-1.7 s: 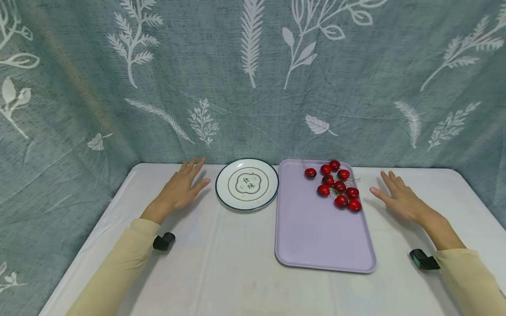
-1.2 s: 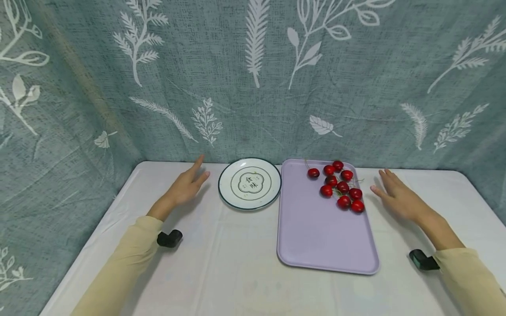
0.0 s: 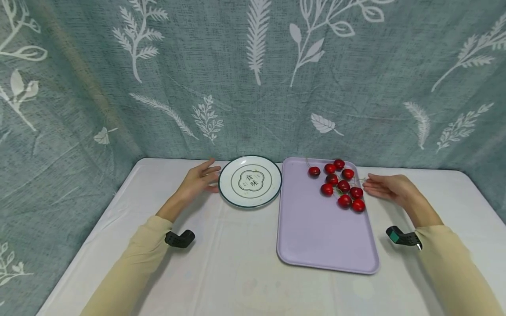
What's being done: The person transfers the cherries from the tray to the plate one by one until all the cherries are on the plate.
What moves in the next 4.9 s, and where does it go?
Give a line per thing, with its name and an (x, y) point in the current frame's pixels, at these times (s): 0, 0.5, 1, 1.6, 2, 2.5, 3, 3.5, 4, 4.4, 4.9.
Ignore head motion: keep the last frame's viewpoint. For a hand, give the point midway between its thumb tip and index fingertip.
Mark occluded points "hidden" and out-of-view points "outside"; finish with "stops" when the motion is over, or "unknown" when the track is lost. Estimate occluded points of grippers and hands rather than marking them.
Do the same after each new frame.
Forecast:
bright red cherry: (348, 174) (348, 174) (348, 174) (349, 176) (351, 176) (351, 167) (337, 159) (317, 154) (291, 157) (278, 164) (260, 167)
left hand: (208, 166) (212, 174) stops
right hand: (353, 175) (349, 173) (347, 172) (348, 170) (350, 168) (351, 160) (342, 153) (324, 151) (297, 154) (283, 159) (266, 163)

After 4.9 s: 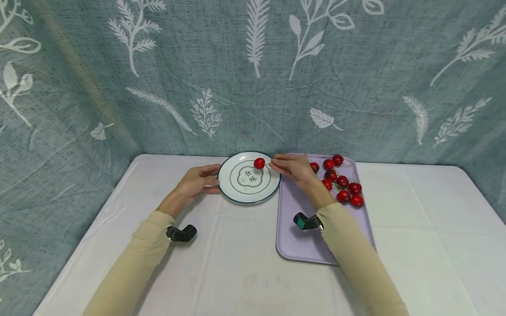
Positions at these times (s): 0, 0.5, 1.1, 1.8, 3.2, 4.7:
bright red cherry: (259, 163) (246, 162) (237, 163) stops
right hand: (265, 158) (251, 160) (241, 161) (243, 165) (322, 147) (339, 171)

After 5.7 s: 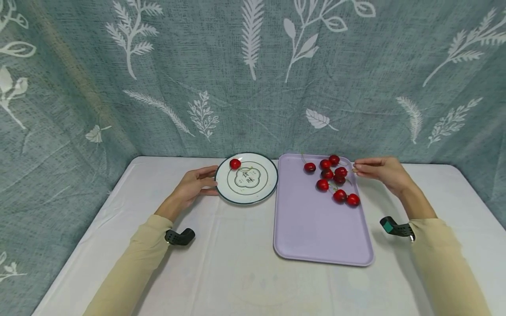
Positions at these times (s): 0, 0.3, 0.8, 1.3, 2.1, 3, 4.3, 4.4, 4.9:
dark red cherry: (341, 172) (335, 167) (320, 163) (294, 165) (264, 171) (242, 172) (229, 169) stops
right hand: (341, 164) (337, 160) (322, 157) (297, 159) (267, 167) (246, 170) (233, 171) stops

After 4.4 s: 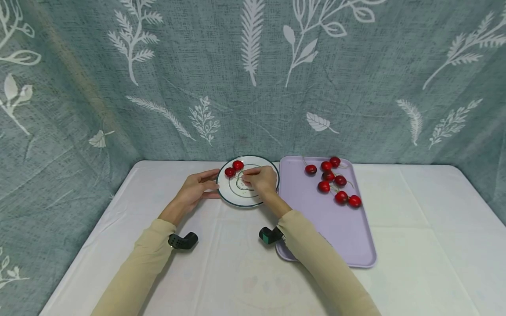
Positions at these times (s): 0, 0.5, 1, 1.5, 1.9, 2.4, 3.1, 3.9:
right hand: (233, 175) (234, 174) (233, 171) (249, 163) (274, 147) (315, 141) (337, 159) (332, 159)

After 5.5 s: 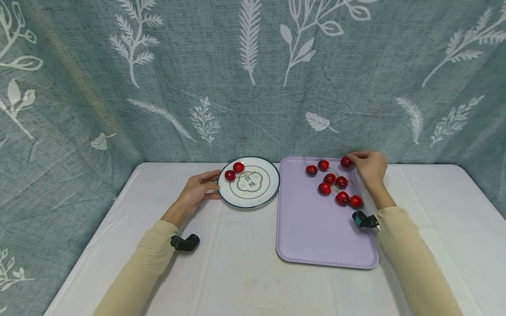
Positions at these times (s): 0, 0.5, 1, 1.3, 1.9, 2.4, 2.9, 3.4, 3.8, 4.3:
dark red cherry: (346, 162) (345, 160) (324, 152) (309, 156) (277, 167) (252, 181) (244, 180) (235, 182) (231, 183) (231, 184)
right hand: (338, 155) (340, 153) (324, 148) (310, 149) (278, 160) (253, 171) (246, 173) (239, 177) stops

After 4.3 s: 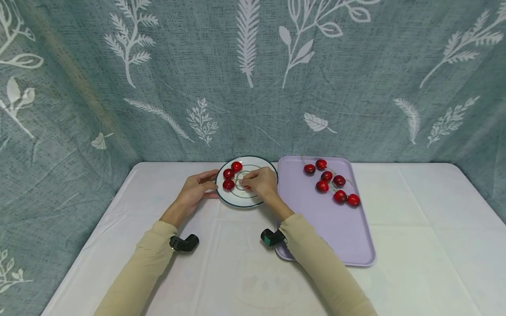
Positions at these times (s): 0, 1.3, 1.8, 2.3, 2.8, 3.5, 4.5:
right hand: (233, 180) (278, 155) (312, 153) (320, 164) (318, 168) (325, 152) (307, 146)

